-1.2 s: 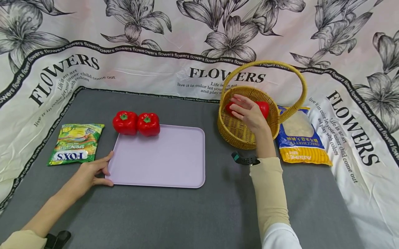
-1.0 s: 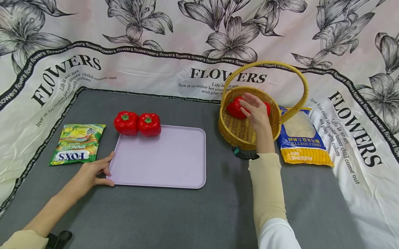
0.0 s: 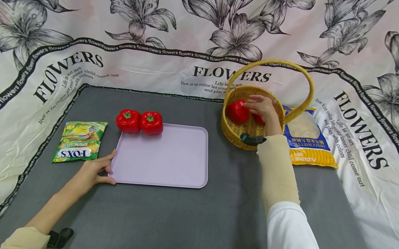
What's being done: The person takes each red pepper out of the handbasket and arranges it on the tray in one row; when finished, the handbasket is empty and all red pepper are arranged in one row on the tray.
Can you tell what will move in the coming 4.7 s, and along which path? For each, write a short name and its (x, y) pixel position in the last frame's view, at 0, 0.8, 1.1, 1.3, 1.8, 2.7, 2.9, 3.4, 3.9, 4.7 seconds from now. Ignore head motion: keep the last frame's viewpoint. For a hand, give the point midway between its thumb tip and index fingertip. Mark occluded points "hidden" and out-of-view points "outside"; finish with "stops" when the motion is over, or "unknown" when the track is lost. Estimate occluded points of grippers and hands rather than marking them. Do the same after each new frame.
right hand: (248, 101) (243, 110) (243, 109) (243, 110) (241, 109) (239, 110) (238, 110) (238, 112) (238, 114) (243, 112)

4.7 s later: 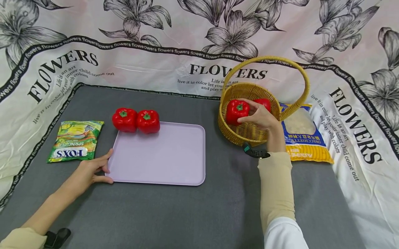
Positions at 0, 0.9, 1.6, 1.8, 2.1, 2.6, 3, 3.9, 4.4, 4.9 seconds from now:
red bell pepper: (238, 111) (230, 108) (212, 109) (207, 110) (202, 112) (189, 116) (182, 121) (177, 120) (174, 120) (171, 121)
right hand: (240, 109) (232, 106) (215, 107) (209, 109) (204, 110) (192, 115) (184, 121) (180, 120) (176, 120) (174, 120)

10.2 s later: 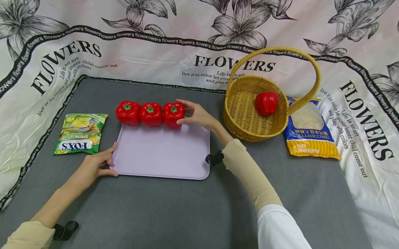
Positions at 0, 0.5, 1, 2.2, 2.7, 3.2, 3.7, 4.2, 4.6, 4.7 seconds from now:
right hand: (180, 111) (182, 112) (181, 112) (181, 114) (185, 114) (193, 114) (198, 116) (208, 116) (227, 108) (232, 106)

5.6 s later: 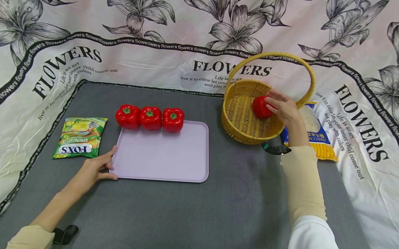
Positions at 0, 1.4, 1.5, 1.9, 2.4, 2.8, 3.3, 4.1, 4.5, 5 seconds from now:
red bell pepper: (262, 107) (255, 108) (255, 108) (254, 110) (251, 116) (246, 118) (244, 113) stops
right hand: (269, 95) (262, 102) (263, 102) (262, 104) (258, 110) (253, 112) (251, 110) (250, 110) (250, 111) (247, 108)

